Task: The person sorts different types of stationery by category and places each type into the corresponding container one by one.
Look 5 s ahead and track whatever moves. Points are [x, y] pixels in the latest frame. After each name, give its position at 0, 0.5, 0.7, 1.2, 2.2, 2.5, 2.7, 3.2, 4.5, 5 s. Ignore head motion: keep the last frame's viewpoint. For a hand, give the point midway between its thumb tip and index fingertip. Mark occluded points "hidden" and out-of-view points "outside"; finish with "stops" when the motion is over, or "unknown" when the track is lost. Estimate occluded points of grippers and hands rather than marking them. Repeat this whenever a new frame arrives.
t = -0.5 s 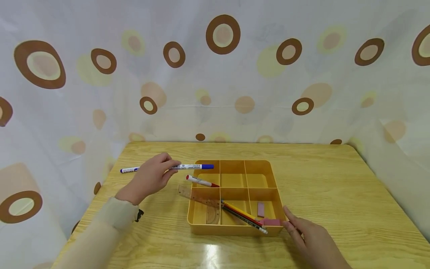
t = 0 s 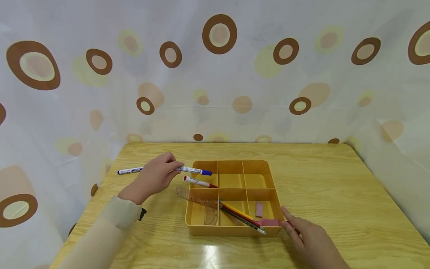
blue-capped white marker: [193, 170] [200, 177] stops
blue-capped white marker: [135, 170] [135, 170] [135, 170] [135, 170] [137, 170] [139, 171] [147, 170] [175, 159] [201, 171] [201, 175]
left hand: [189, 169] [196, 171] [193, 170] [155, 168] [135, 176] [137, 175] [144, 172] [169, 162] [199, 166] [192, 171]

